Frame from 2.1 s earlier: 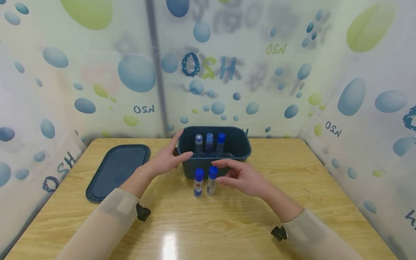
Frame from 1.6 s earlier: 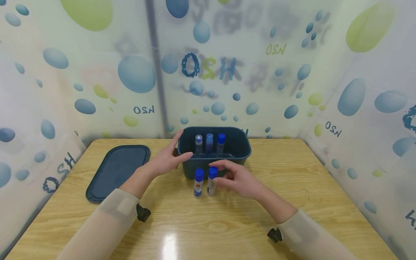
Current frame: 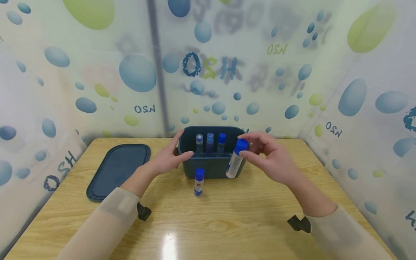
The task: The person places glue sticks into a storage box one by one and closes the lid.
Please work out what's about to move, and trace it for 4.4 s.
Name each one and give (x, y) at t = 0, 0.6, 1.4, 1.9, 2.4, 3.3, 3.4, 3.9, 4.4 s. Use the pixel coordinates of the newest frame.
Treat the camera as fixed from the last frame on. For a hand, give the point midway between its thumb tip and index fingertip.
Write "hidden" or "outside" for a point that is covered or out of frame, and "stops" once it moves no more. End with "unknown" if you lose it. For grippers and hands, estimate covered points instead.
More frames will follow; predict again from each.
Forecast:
glue stick with blue cap: (237, 159) (245, 133) (219, 143) (206, 144) (202, 148) (201, 152) stops
right hand: (238, 148) (247, 121) (216, 131) (202, 134) (198, 138) (197, 147) stops

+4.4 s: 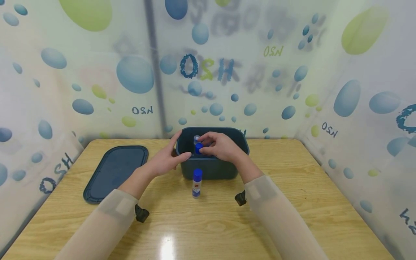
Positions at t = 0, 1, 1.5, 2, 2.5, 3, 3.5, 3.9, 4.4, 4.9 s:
glue stick with blue cap: (196, 183) (196, 183) (196, 183) (196, 183) (196, 183) (196, 184) (196, 185) (200, 187) (208, 186) (214, 181)
right hand: (195, 146) (199, 136) (200, 140) (197, 163) (192, 176) (192, 176) (193, 178) (196, 180) (204, 178) (211, 172)

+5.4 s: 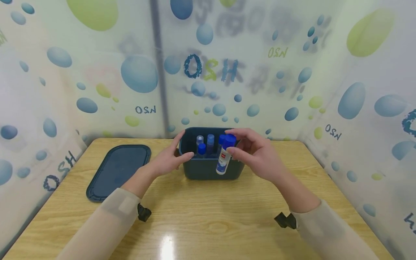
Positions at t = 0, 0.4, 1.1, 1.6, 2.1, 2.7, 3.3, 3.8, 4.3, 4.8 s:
glue stick with blue cap: (225, 155) (227, 139) (217, 144) (216, 146) (214, 151) stops
right hand: (224, 143) (227, 126) (214, 133) (212, 136) (209, 145) stops

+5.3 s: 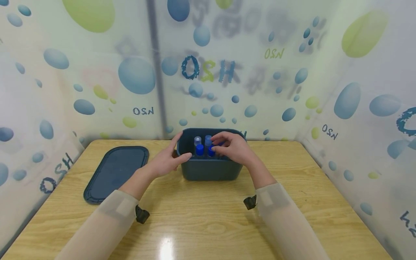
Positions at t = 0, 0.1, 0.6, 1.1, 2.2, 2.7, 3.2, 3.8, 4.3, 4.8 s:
left hand: (183, 142) (183, 142) (183, 142) (183, 142) (183, 143) (183, 143) (181, 142) (151, 152) (98, 171) (83, 186)
right hand: (208, 145) (208, 144) (211, 137) (230, 137) (242, 148) stops

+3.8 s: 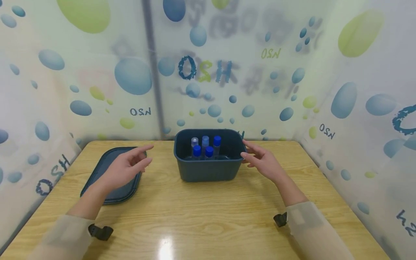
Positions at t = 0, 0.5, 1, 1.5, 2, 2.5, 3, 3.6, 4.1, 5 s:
dark blue plastic lid: (114, 175) (114, 175) (114, 175) (114, 175) (114, 176) (113, 177) (111, 174) (112, 171) (115, 172) (130, 148)
left hand: (148, 153) (95, 173) (80, 187) (84, 187) (81, 185) (80, 186) (77, 181) (84, 177) (87, 175) (104, 152)

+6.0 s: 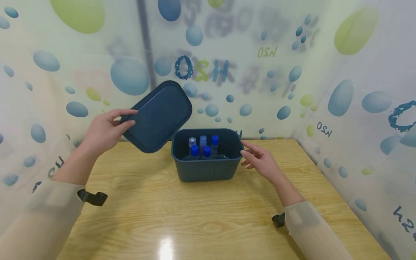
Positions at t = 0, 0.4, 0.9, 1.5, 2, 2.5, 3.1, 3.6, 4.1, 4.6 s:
dark blue plastic lid: (157, 117) (174, 109) (189, 108) (202, 115) (206, 118) (207, 121) (208, 126) (207, 135) (207, 140) (207, 143)
left hand: (133, 117) (151, 108) (168, 103) (183, 107) (186, 113) (182, 120) (177, 126) (177, 142) (177, 154) (178, 158)
right hand: (239, 147) (238, 147) (240, 128) (234, 108) (233, 109) (232, 116) (234, 126) (234, 141) (234, 153) (234, 157)

